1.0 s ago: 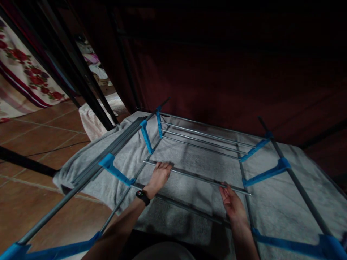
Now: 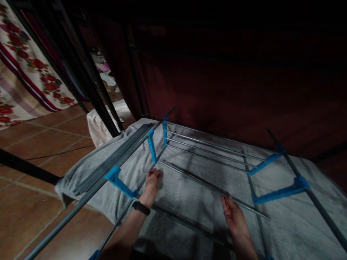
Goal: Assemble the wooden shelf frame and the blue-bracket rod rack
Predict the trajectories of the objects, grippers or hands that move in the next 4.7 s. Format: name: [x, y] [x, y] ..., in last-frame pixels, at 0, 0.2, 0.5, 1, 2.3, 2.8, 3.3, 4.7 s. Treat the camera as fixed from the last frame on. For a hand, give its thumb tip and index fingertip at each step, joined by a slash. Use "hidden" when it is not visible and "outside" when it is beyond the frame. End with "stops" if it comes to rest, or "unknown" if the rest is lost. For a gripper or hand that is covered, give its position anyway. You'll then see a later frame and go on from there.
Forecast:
gray metal rod: [209, 186] [208, 186] [208, 186] [207, 185] [203, 180] [202, 179] [197, 175] [195, 175]
left hand: [159, 172]/[157, 169] [162, 170]/[161, 168] [163, 164]/[163, 163] [162, 165]/[161, 163] [161, 164]/[160, 163] [161, 164]/[160, 163] [171, 171]/[170, 171] [183, 174]/[189, 173]

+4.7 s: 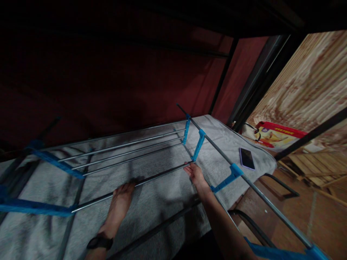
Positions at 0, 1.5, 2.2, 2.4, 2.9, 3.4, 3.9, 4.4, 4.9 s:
left hand: [128, 193]/[136, 185] [159, 180]/[167, 172] [162, 180]/[168, 173] [162, 181]/[168, 174] [162, 182]/[168, 174] [160, 181]/[167, 173] [158, 180]/[166, 171] [161, 179]/[166, 171] [188, 166]/[193, 162]
right hand: [189, 164]/[191, 165] [195, 162]/[194, 160] [194, 160]/[195, 161] [194, 160]/[195, 161] [194, 160]/[196, 161] [193, 161]/[193, 160] [196, 167]/[194, 160] [195, 165]/[194, 160] [195, 163]/[194, 161]

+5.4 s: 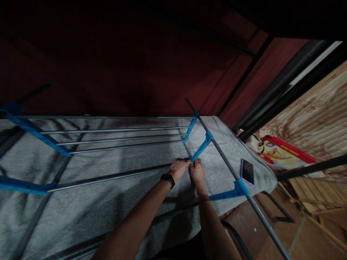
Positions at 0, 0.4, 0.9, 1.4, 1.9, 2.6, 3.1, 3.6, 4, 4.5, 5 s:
blue-bracket rod rack: [134, 173] [133, 172] [133, 173] [132, 173] [132, 173] [135, 174] [142, 173] [139, 174] stops
left hand: [189, 166]/[191, 164] [188, 165]/[191, 163] [188, 164]/[190, 161] [188, 163]/[191, 162] [189, 163]/[191, 163] [186, 167]/[188, 162] [80, 191]/[81, 185] [44, 199]/[44, 194] [42, 198]/[43, 196] [43, 202]/[45, 197] [47, 200]/[44, 199]

